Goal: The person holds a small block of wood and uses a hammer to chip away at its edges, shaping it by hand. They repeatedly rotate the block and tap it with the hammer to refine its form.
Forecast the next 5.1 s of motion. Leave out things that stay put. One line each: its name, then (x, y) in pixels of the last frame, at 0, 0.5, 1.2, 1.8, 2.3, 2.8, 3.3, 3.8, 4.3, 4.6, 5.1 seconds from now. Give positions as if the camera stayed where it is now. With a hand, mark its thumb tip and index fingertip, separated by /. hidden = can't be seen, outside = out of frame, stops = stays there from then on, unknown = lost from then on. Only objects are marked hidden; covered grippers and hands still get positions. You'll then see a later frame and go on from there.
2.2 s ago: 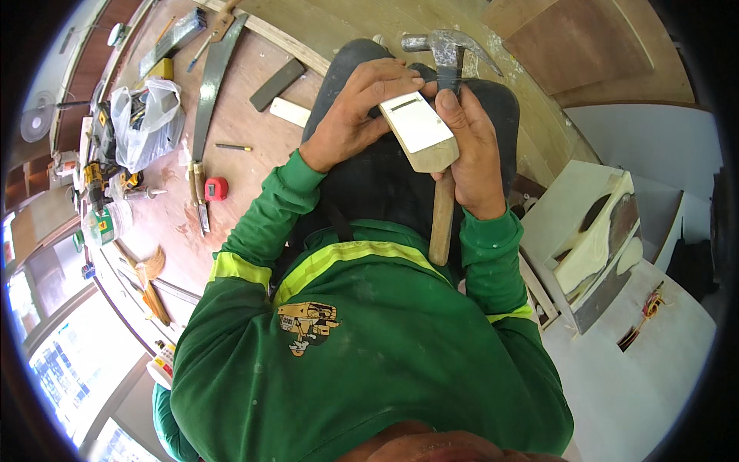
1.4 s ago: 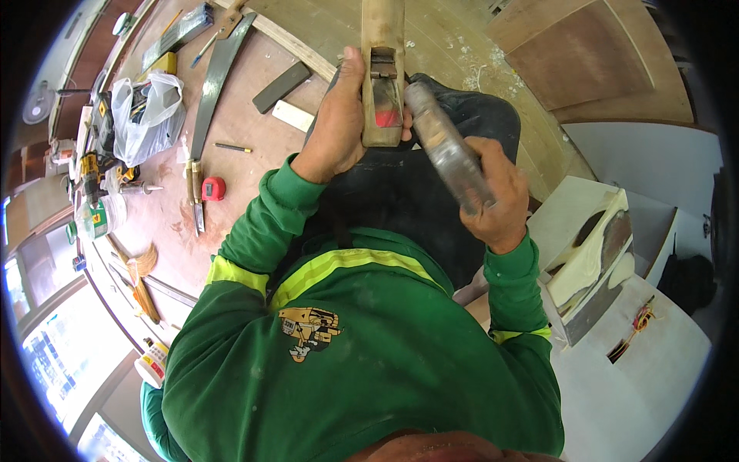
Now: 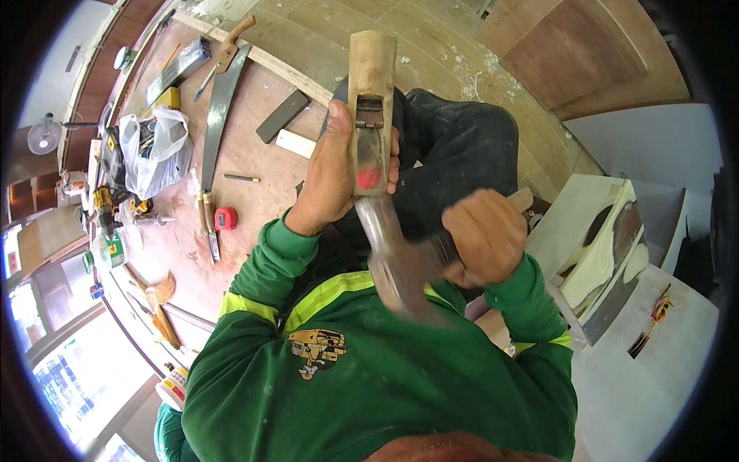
wooden hand plane: (371, 110) (364, 98) (321, 63) (295, 45) (311, 56) (309, 61) (323, 53) (295, 12) outside outside (433, 156)
claw hammer with wooden handle: (445, 246) (434, 173) (436, 150) (441, 131) (475, 117) (409, 144) (453, 134) (462, 133) (422, 157) (424, 161) (438, 226)
left hand: (329, 105)/(393, 130) (326, 103)/(386, 116) (239, 78)/(353, 66) (239, 56)/(312, 19) (256, 62)/(349, 60) (255, 69)/(354, 69) (267, 54)/(340, 23) (216, 16)/(327, 9) outside outside (431, 160)/(447, 131)
right hand: (416, 228)/(447, 194) (408, 195)/(438, 169) (425, 145)/(426, 157) (464, 101)/(425, 124) (483, 94)/(443, 108) (414, 121)/(399, 142) (475, 96)/(440, 114) (476, 96)/(449, 109) (419, 124)/(410, 137) (420, 121)/(411, 136) (443, 113)/(412, 120)

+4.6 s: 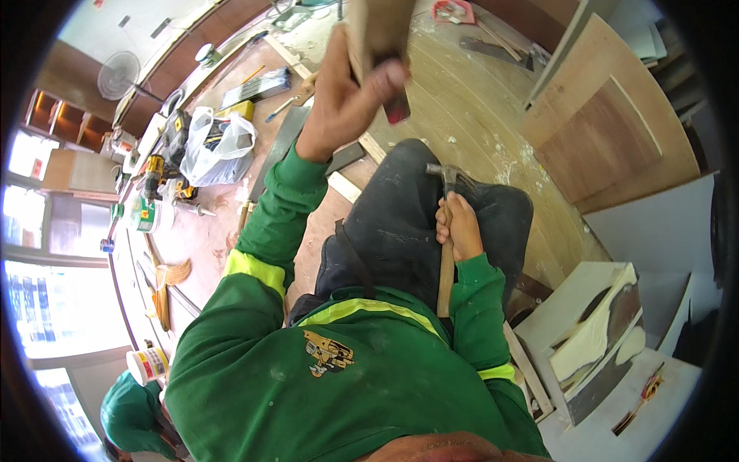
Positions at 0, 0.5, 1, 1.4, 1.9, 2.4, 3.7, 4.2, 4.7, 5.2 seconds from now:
wooden hand plane: (381, 40) (455, 217) (451, 193) (452, 193) (451, 194) (448, 191) (393, 110) (463, 200) (460, 193) (462, 192)
claw hammer with wooden handle: (448, 225) (447, 281) (449, 250) (449, 244) (450, 242) (450, 240) (503, 188) (467, 225) (472, 216) (471, 212)
left hand: (398, 80)/(403, 49) (453, 220)/(469, 198) (448, 196)/(461, 176) (449, 195)/(461, 175) (450, 197)/(447, 166) (450, 194)/(453, 168) (384, 105)/(397, 100) (447, 194)/(471, 178) (450, 197)/(462, 154) (450, 198)/(455, 144)
right hand: (452, 191)/(442, 202) (471, 186)/(445, 188) (471, 181)/(445, 192) (469, 181)/(445, 192) (468, 180)/(446, 191) (464, 182)/(446, 193) (500, 168)/(489, 175) (485, 178)/(468, 187) stops

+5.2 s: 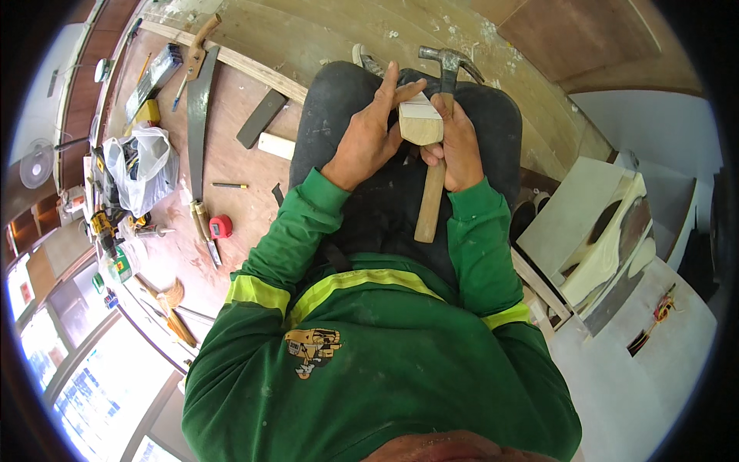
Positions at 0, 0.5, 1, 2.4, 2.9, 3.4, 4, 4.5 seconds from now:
wooden hand plane: (420, 118) (420, 118) (422, 119) (307, 55) (395, 136) (422, 139) stops
claw hammer with wooden handle: (440, 141) (438, 142) (439, 143) (407, 128) (439, 135) (425, 175) stops
left hand: (407, 125)/(392, 59) (407, 124)/(402, 68) (411, 126)/(418, 88) (292, 32)/(306, 33) (438, 140)/(428, 119) (440, 153)/(435, 112) (437, 143)/(424, 102) (439, 134)/(429, 101)
right hand: (441, 95)/(431, 108) (442, 94)/(430, 106) (439, 95)/(430, 106) (392, 131)/(409, 130) (440, 99)/(425, 105) (419, 136)/(409, 106) (417, 134)/(406, 101) (417, 114)/(404, 103)

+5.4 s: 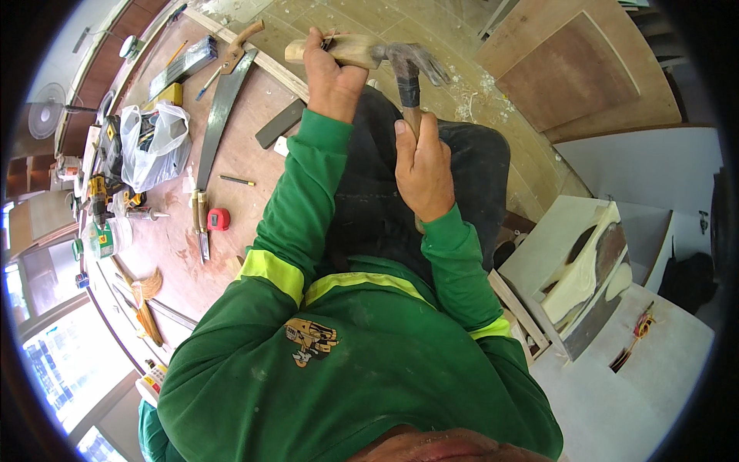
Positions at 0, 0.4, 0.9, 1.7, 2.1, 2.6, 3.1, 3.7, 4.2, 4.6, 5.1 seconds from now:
wooden hand plane: (335, 51) (321, 47) (403, 152) (386, 146) (385, 145) (388, 145) (387, 140) (385, 142) (386, 145) (385, 142) (377, 144)
claw hammer with wooden handle: (413, 127) (421, 136) (431, 160) (402, 171) (399, 168) (401, 171) (399, 165) (400, 166) (400, 168) (399, 166) (399, 155)
left hand: (309, 29)/(331, 30) (305, 23)/(329, 24) (414, 155)/(421, 136) (401, 155)/(392, 115) (401, 153)/(391, 115) stops
right hand: (400, 125)/(411, 127) (419, 148)/(426, 150) (434, 129)/(419, 138) (401, 129)/(386, 135) (403, 123)/(386, 135) (400, 134)/(386, 133) (405, 120)/(388, 136) (404, 122)/(386, 137) (400, 132)/(385, 133) (403, 122)/(388, 137) (401, 122)/(384, 133)

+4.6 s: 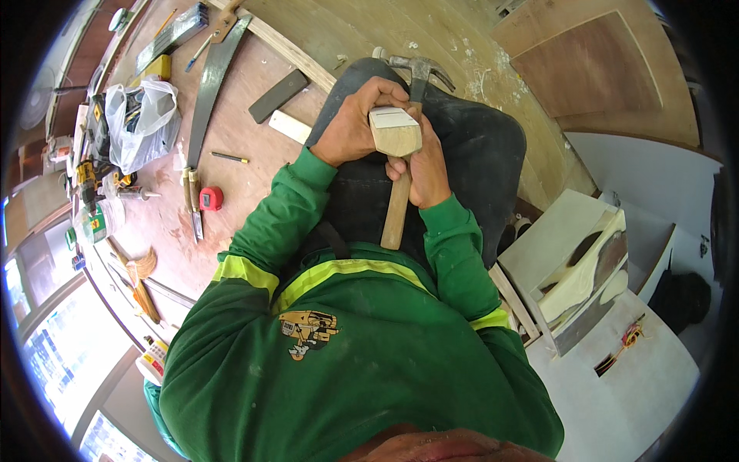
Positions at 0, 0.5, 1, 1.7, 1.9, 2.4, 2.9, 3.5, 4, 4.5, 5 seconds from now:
wooden hand plane: (394, 128) (385, 130) (318, 47) (316, 31) (323, 24) (412, 142) (403, 141) (399, 136) (403, 138) (400, 136) (401, 132)
claw hammer with wooden handle: (408, 156) (408, 145) (424, 134) (463, 138) (427, 135) (462, 151) (445, 145) (442, 139) (443, 138) (439, 138) (437, 135)
left hand: (409, 138)/(402, 96) (406, 137)/(396, 98) (312, 27)/(331, 16) (286, 9)/(308, 12) (294, 3)/(318, 5) (426, 152)/(433, 111) (421, 154)/(413, 94) (418, 150)/(408, 88) (421, 154)/(413, 91) (418, 150)/(409, 91) (416, 149)/(407, 89)
right hand: (416, 109)/(397, 121) (415, 109)/(393, 117) (424, 113)/(410, 124) (456, 128)/(450, 135) (427, 133)/(436, 126) (460, 135)/(444, 141) (444, 133)/(427, 135) (439, 129)/(422, 129) (441, 129)/(425, 130) (437, 127)/(421, 127) (425, 127)/(420, 123)

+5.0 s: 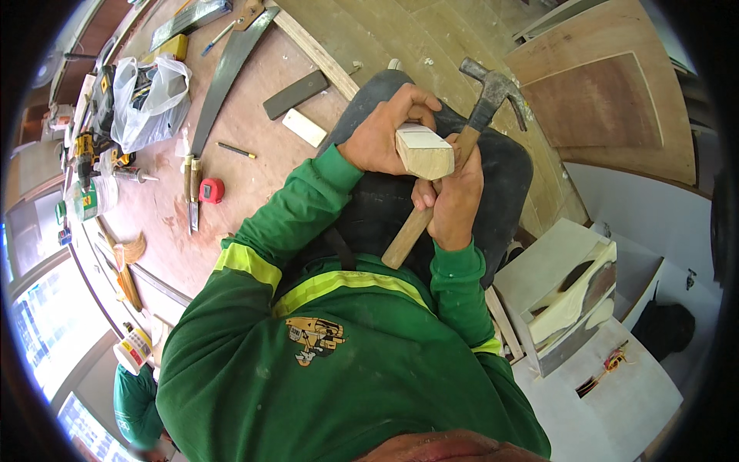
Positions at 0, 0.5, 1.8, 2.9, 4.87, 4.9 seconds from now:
wooden hand plane: (424, 148) (422, 149) (407, 143) (402, 160) (424, 179) (425, 180)
claw hammer with wooden handle: (458, 156) (456, 158) (448, 154) (436, 182) (453, 198) (453, 198)
left hand: (435, 166)/(434, 107) (433, 168)/(432, 108) (424, 165)/(419, 100) (408, 142)/(413, 149) (431, 170)/(423, 155) (431, 171)/(422, 155)
right hand: (449, 147)/(443, 142) (448, 147)/(444, 143) (440, 139)/(431, 145) (404, 182)/(420, 169) (443, 201)/(438, 178) (443, 201)/(438, 178)

